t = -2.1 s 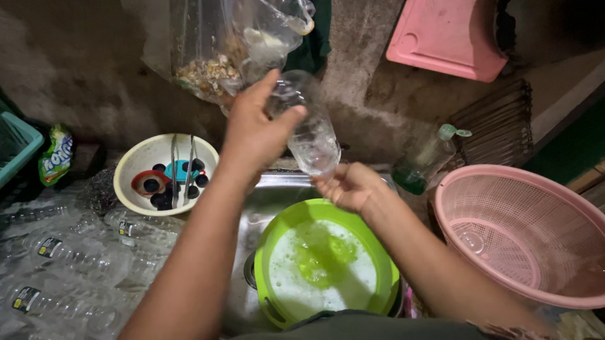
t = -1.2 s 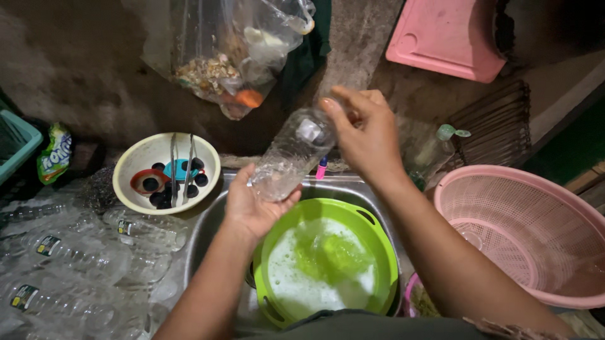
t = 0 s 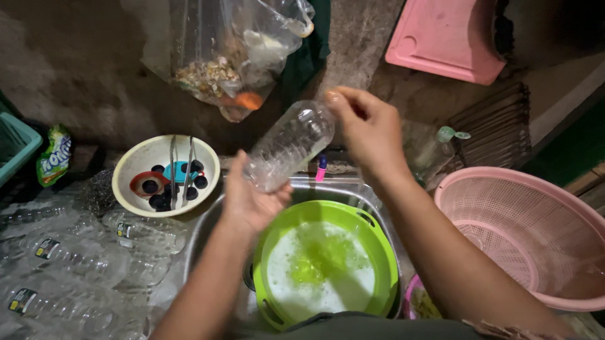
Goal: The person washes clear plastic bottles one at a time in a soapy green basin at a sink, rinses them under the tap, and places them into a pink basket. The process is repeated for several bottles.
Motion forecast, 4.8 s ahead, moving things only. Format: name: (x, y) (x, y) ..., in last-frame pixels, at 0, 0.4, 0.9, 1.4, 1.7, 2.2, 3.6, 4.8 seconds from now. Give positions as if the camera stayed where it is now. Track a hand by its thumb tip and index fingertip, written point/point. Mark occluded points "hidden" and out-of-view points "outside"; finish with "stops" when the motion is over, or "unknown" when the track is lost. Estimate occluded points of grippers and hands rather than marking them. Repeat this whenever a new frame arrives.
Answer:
clear plastic bottle: (290, 145) (296, 141) (304, 128) (285, 147) (298, 168) (289, 168) (305, 213) (303, 212)
left hand: (240, 151)/(280, 162) (240, 134)/(260, 136) (311, 114)/(284, 57) (237, 159)/(264, 166) (263, 185)/(297, 199) (291, 163)/(261, 139) (282, 220)/(294, 220) (284, 217)/(296, 214)
right hand: (331, 96)/(331, 91) (359, 105)/(353, 105) (325, 178)/(311, 175) (324, 100)/(324, 106) (315, 113)/(323, 124) (331, 181)/(330, 183) (337, 164)/(342, 147) (336, 165)/(338, 149)

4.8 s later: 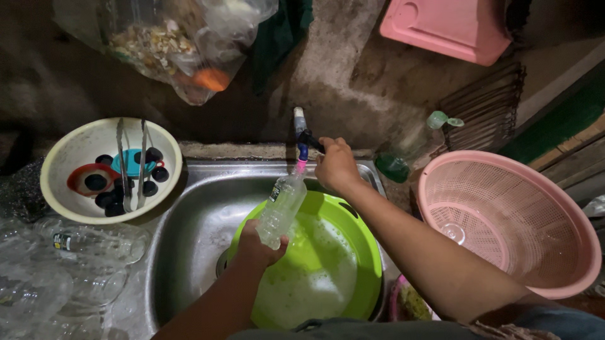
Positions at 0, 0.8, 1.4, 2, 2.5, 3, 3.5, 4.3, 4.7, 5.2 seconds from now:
clear plastic bottle: (282, 210) (276, 217) (276, 176) (289, 146) (274, 179) (274, 144) (280, 160) (278, 154) (290, 163) (275, 197)
left hand: (259, 217)/(273, 212) (249, 221)/(258, 219) (234, 175)/(246, 178) (292, 125)/(237, 89) (238, 194)/(268, 186) (267, 129)/(219, 94) (224, 138)/(217, 140) (245, 128)/(228, 114) (289, 136)/(255, 103) (261, 205)/(287, 198)
right hand: (319, 159)/(322, 139) (330, 137)/(332, 130) (322, 144)/(325, 127) (323, 181)/(313, 175) (307, 130)/(305, 108) (327, 172)/(313, 166) (348, 136)/(330, 150) (337, 163)/(318, 165) (322, 179)/(307, 180) (283, 138)/(296, 129)

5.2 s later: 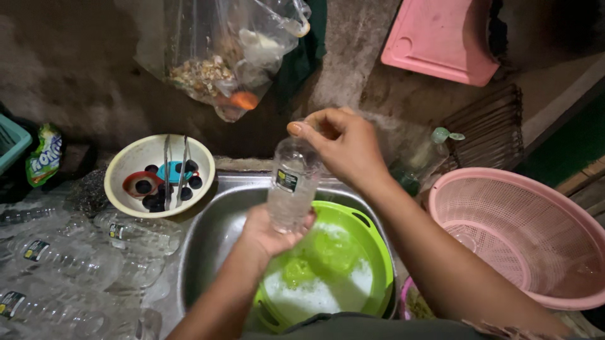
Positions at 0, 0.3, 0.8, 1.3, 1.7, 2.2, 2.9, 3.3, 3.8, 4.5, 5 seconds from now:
clear plastic bottle: (292, 184) (298, 166) (298, 160) (287, 175) (293, 159) (299, 156) (299, 165) (325, 213) (323, 220) (315, 212) (303, 193)
left hand: (281, 196)/(302, 191) (256, 159)/(277, 166) (301, 131)/(271, 116) (268, 188)/(293, 183) (258, 147)/(260, 147) (293, 128)/(273, 110) (284, 192)/(301, 188) (268, 176)/(278, 178) (265, 176)/(277, 176) (303, 179)/(322, 189) (297, 174)/(289, 192)
right hand: (298, 131)/(309, 127) (348, 125)/(339, 131) (325, 186)/(314, 185) (296, 126)/(305, 116) (347, 122)/(339, 132) (327, 172)/(320, 175) (283, 157)/(305, 115) (284, 166)/(275, 192) (288, 178)/(275, 179) (314, 178)/(313, 195) (327, 163)/(327, 163)

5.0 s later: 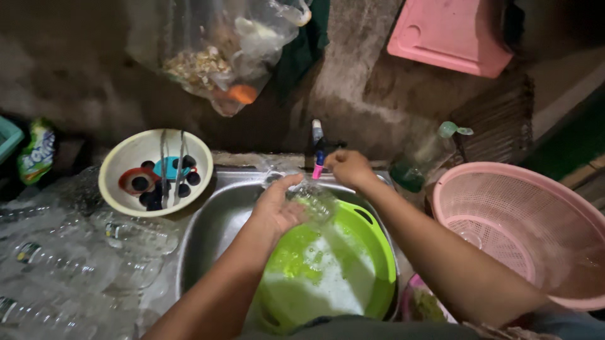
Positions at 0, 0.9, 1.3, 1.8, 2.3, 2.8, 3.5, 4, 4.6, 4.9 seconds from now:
clear plastic bottle: (304, 196) (287, 193) (327, 210) (319, 220) (320, 221) (315, 218) (316, 188) (356, 188) (408, 182) (433, 201)
left hand: (299, 177)/(290, 195) (297, 183)/(292, 200) (327, 197)/(323, 208) (326, 219)/(316, 219) (328, 229)/(316, 218) (323, 226)/(306, 205) (327, 191)/(307, 176) (274, 163)/(284, 167) (327, 222)/(323, 204) (341, 225)/(348, 206)
right hand: (330, 164)/(330, 164) (337, 151)/(338, 147) (336, 152)/(336, 147) (323, 180)/(316, 180) (340, 153)/(340, 163) (336, 154)/(338, 158) (342, 199)/(341, 181) (407, 188)/(399, 161) (438, 206)/(457, 119) (447, 237)/(457, 148)

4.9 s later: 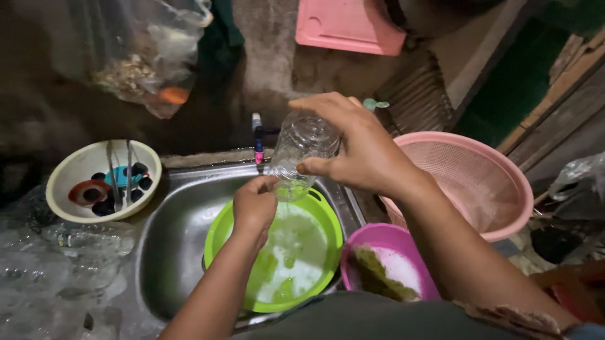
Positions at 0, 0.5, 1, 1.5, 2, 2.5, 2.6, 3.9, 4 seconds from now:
clear plastic bottle: (304, 151) (311, 156) (421, 143) (442, 212) (420, 215) (410, 200) stops
clear plastic bottle: hidden hidden hidden hidden hidden hidden hidden (108, 323) (112, 298)
left hand: (272, 196)/(278, 179) (282, 202)/(287, 185) (342, 198)/(340, 178) (366, 208)/(361, 189) (359, 209)/(354, 192) (354, 210)/(349, 195) (351, 212)/(346, 196) (104, 278)/(99, 271) (118, 262)/(112, 255)
right hand: (303, 170)/(292, 105) (326, 177)/(320, 110) (455, 139)/(470, 102) (449, 210)/(457, 183) (424, 218)/(429, 194) (422, 222)/(421, 207) (417, 219)/(417, 204) (227, 221)/(224, 203) (230, 215)/(228, 198)

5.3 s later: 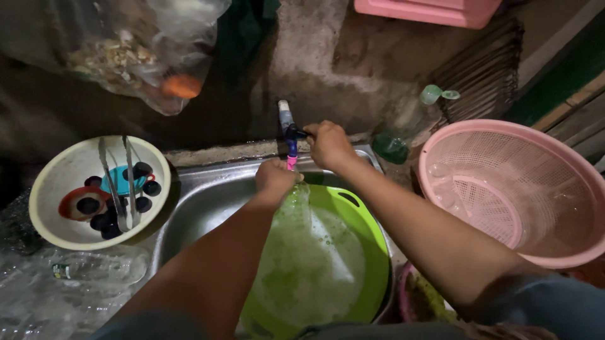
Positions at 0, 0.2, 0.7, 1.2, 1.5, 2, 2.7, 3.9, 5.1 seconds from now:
clear plastic bottle: (295, 208) (298, 207) (301, 206) (299, 206) (299, 204) (300, 202) (285, 208) (253, 175) (250, 185)
left hand: (301, 177)/(293, 174) (303, 176)/(294, 171) (302, 173)/(294, 168) (302, 174)/(295, 168) (300, 173)/(294, 168) (302, 174)/(294, 168) (291, 185)/(283, 177) (222, 179)/(190, 154) (169, 177)/(180, 170)
right hand: (308, 139)/(307, 128) (312, 139)/(308, 129) (313, 138)/(308, 129) (311, 138)/(306, 129) (313, 140)/(307, 130) (314, 140)/(308, 130) (313, 141)/(311, 118) (326, 153)/(316, 148) (320, 154)/(307, 146)

